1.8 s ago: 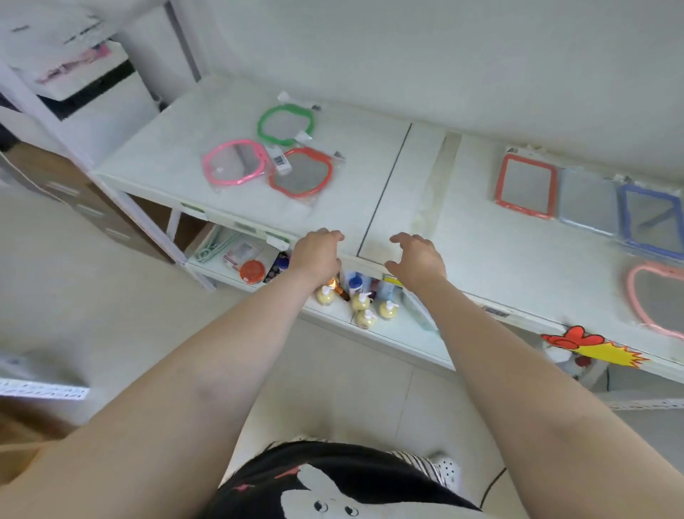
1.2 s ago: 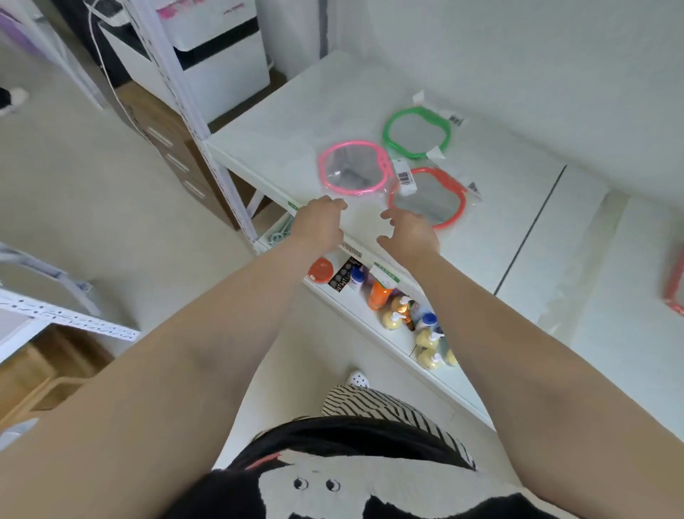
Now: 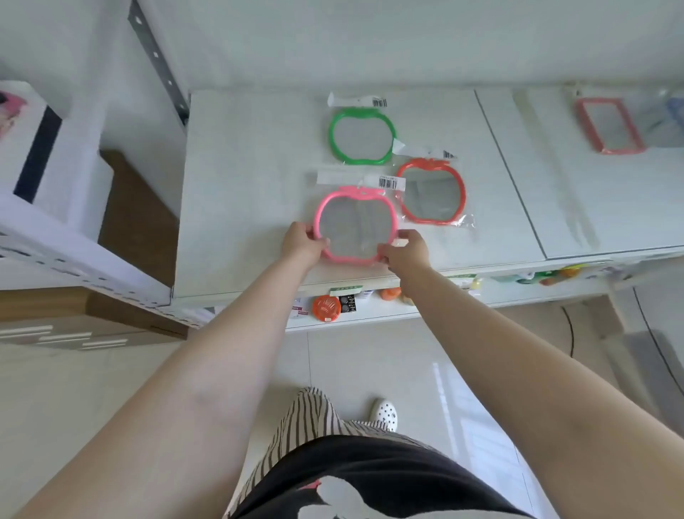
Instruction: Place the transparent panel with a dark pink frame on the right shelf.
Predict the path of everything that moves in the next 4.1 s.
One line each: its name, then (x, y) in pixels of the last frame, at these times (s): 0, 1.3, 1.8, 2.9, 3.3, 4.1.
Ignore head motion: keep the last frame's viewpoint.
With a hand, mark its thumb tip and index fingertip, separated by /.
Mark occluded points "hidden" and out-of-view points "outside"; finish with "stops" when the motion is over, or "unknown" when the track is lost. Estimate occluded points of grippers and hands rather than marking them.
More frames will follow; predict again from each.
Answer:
dark pink apple-shaped framed panel: (356, 225) (680, 298) outside outside (678, 197) (665, 199)
left hand: (325, 241)/(319, 235) (655, 297)/(643, 297) outside outside (670, 173)/(667, 167) outside/(683, 152)
right hand: (380, 250)/(391, 237) outside outside outside outside outside

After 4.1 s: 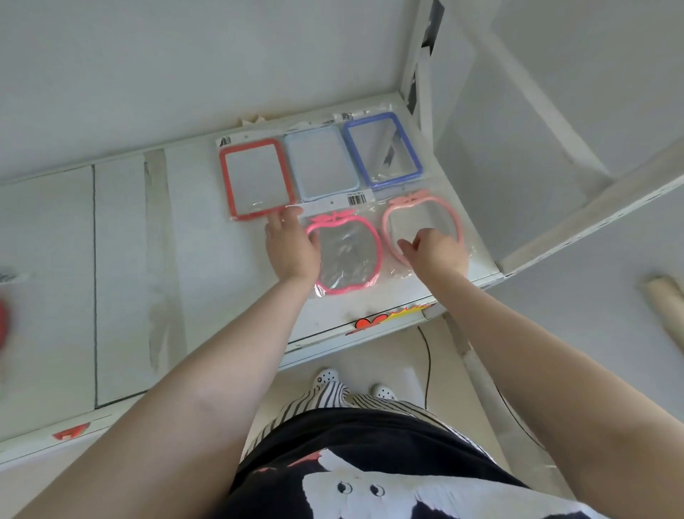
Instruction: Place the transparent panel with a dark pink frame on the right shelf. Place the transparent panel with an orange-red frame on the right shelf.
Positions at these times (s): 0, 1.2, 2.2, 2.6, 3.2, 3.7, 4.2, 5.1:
orange-red apple-shaped framed panel: (3, 323) (3, 323) (3, 323) (3, 323) (3, 323) (3, 323) (7, 325) outside
left hand: (312, 230)/(298, 211) (376, 250)/(358, 223) outside/(62, 501) outside outside outside outside outside
right hand: (406, 240)/(419, 253) (421, 241)/(426, 219) (132, 478)/(123, 445) outside outside outside outside outside

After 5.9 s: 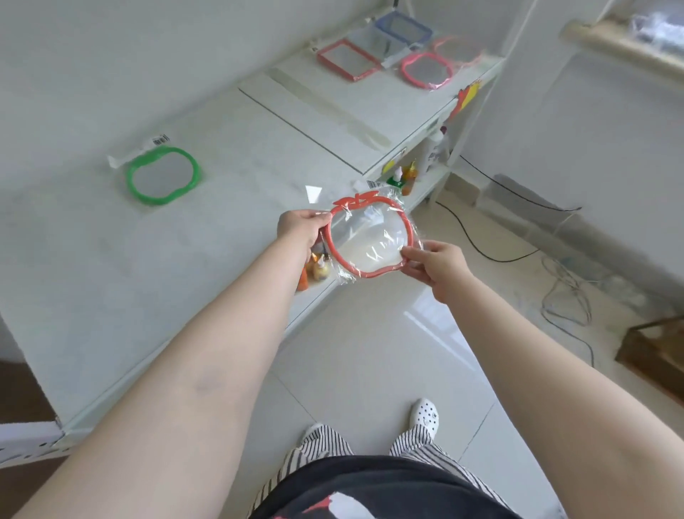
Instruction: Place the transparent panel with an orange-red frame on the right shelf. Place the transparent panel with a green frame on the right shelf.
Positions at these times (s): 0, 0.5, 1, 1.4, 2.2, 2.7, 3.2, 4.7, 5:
orange-red apple-shaped framed panel: (368, 235) (485, 222) (489, 170) (483, 128) (417, 91) (393, 96) stops
left hand: (333, 219)/(330, 218) (461, 200)/(453, 202) (468, 150)/(462, 153) (462, 107)/(457, 109) (398, 80)/(394, 84) (372, 91)/(370, 86) (404, 81)/(389, 62) (402, 135)/(383, 121) (395, 185)/(374, 172)
right hand: (401, 253)/(404, 252) (528, 237)/(537, 232) (527, 176)/(536, 171) (518, 129)/(520, 131) (451, 76)/(460, 77) (426, 85)/(431, 82) (426, 86)/(432, 81) (424, 120)/(411, 108) (412, 159)/(392, 149)

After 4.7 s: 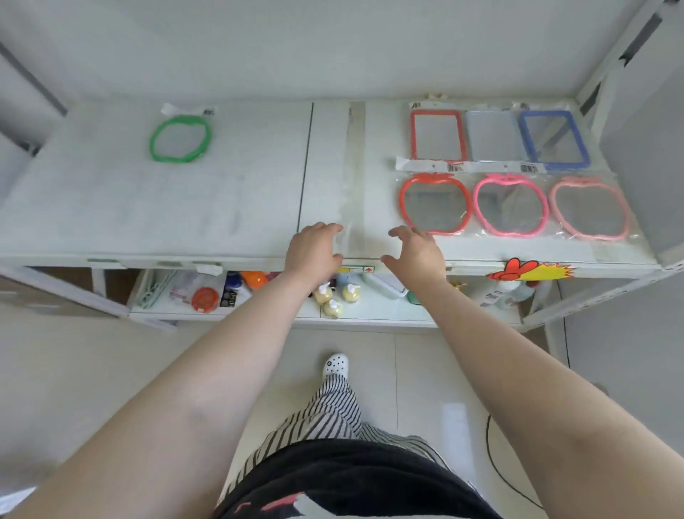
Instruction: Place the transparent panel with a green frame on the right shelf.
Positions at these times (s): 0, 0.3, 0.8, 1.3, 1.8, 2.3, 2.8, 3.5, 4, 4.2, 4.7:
green apple-shaped framed panel: (180, 139) (180, 139) (180, 139) (180, 139) (180, 139) (180, 139) (180, 139) (163, 159) (133, 171) (124, 209) (153, 283)
left hand: (337, 253)/(338, 224) (256, 295)/(259, 266) (103, 329)/(118, 300) (57, 294)/(71, 265) (50, 218)/(60, 194) (68, 154)/(82, 137) (119, 159)/(122, 146) (121, 165)/(110, 163) (74, 172)/(65, 167) (52, 186)/(64, 177) (87, 253)/(102, 241)
right hand: (387, 256)/(393, 232) (309, 286)/(306, 258) (161, 314)/(172, 294) (124, 285)/(129, 258) (108, 214)/(121, 194) (120, 175)/(141, 159) (159, 158)/(181, 143) (157, 167)/(171, 167) (115, 187)/(131, 181) (89, 230)/(110, 223) (111, 321)/(139, 311)

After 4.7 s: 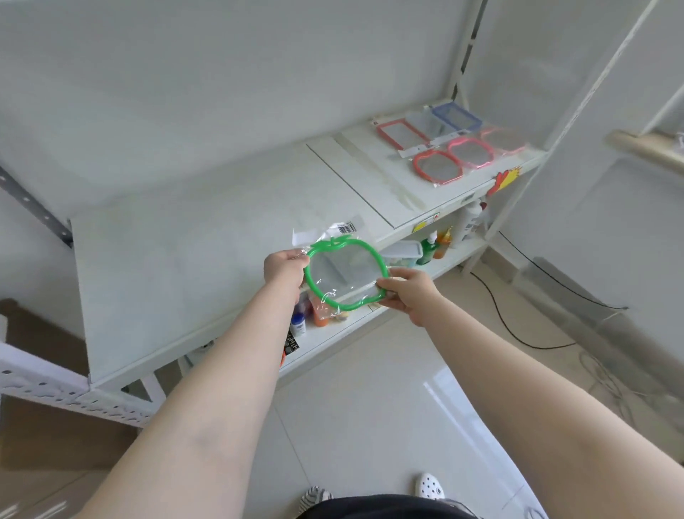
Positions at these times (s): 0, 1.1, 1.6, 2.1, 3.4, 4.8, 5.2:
green apple-shaped framed panel: (345, 274) (489, 248) (457, 211) (433, 185) (402, 184) stops
left hand: (309, 262)/(307, 253) (461, 229)/(452, 222) (431, 198)/(424, 193) (409, 179)/(404, 174) (379, 177)/(373, 174) (422, 185)/(394, 169) (445, 163)/(424, 152)
right hand: (377, 284)/(380, 274) (531, 257)/(526, 258) (492, 215)/(492, 215) (468, 184)/(468, 182) (426, 180)/(433, 180) (435, 173)/(434, 162) (464, 156)/(465, 145)

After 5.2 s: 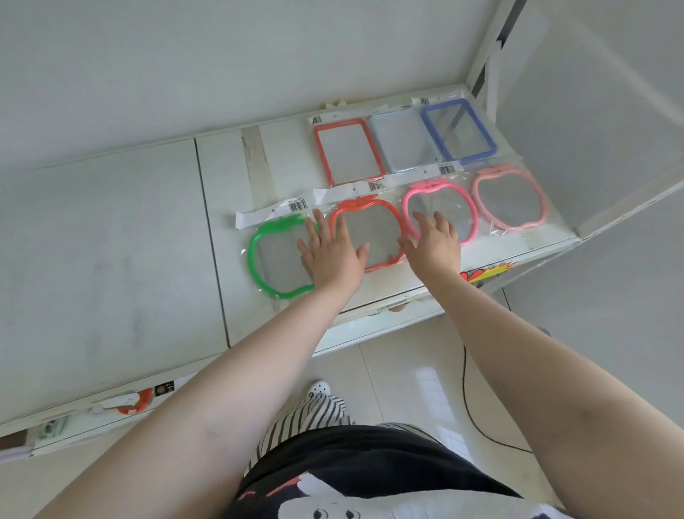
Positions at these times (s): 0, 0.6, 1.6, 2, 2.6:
left hand: (362, 242)/(336, 211) (430, 216)/(399, 190) (420, 200)/(392, 179) (392, 170)/(372, 163) (394, 171)/(377, 166)
right hand: (405, 233)/(419, 209) (474, 215)/(487, 196) (474, 191)/(487, 163) (453, 163)/(455, 156) (451, 162)/(454, 150)

